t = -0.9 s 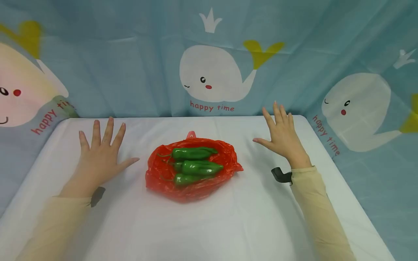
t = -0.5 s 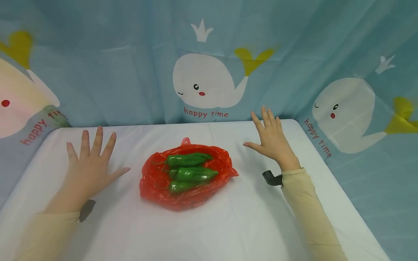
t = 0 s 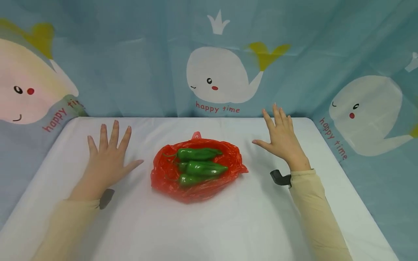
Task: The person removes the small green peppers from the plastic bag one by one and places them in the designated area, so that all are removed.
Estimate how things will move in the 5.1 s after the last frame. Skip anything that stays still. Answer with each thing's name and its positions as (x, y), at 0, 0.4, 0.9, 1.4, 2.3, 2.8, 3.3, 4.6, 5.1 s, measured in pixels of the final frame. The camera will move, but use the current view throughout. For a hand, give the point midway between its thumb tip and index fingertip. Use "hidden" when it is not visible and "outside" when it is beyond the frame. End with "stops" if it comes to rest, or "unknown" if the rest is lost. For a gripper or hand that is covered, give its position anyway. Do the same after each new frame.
left hand: (128, 146) (131, 146) (125, 147) (130, 151) (145, 153) (153, 157) stops
right hand: (255, 127) (257, 126) (266, 134) (265, 136) (228, 146) (203, 164) (203, 171) (203, 170) (205, 168)

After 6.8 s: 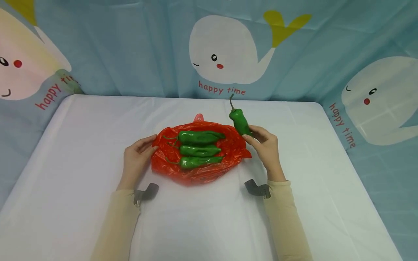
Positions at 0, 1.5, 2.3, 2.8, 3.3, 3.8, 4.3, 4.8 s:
green pepper: (242, 125) (254, 133) (256, 132) (255, 137) (254, 138) (254, 137) (253, 136) (249, 137)
right hand: (242, 131) (254, 134) (256, 133) (256, 134) (255, 136) (255, 136) (253, 135) (251, 136)

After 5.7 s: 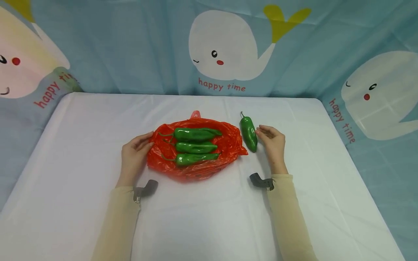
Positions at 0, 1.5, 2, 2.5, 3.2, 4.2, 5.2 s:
green pepper: (194, 134) (194, 134) (194, 134) (194, 134) (194, 136) (199, 131) (218, 122)
right hand: (255, 129) (201, 128) (198, 128) (196, 131) (193, 134) (200, 131) (222, 124)

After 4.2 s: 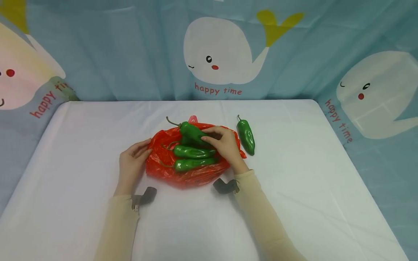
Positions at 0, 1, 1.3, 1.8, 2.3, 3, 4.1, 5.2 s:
green pepper: (197, 136) (215, 126) (221, 125) (230, 122) (243, 121) (258, 121) (260, 130) (258, 135)
right hand: (197, 136) (219, 128) (223, 126) (233, 123) (246, 121) (260, 121) (263, 129) (260, 135)

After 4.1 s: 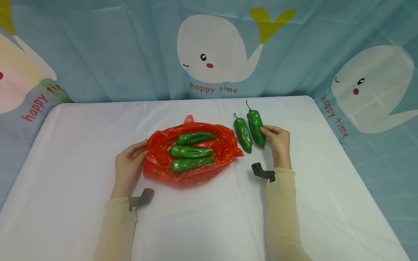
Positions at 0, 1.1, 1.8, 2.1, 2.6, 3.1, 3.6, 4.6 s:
green pepper: (257, 128) (255, 133) (249, 133) stops
right hand: (260, 127) (257, 133) (259, 132) (261, 127) (245, 123) (205, 137) (191, 152) (190, 165)

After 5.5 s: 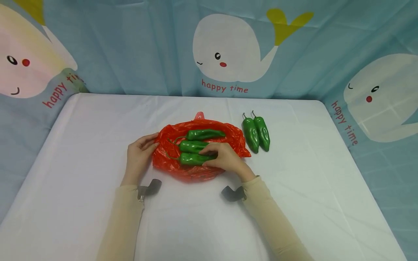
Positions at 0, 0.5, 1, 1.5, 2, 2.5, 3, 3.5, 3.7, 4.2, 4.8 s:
green pepper: (197, 159) (197, 155) (198, 148) (204, 142) (214, 134) (221, 131) (234, 126) (243, 123) (246, 122) (254, 120) (262, 119)
right hand: (196, 161) (198, 156) (201, 149) (206, 145) (217, 138) (225, 134) (237, 129) (245, 125) (248, 124) (256, 123) (264, 122)

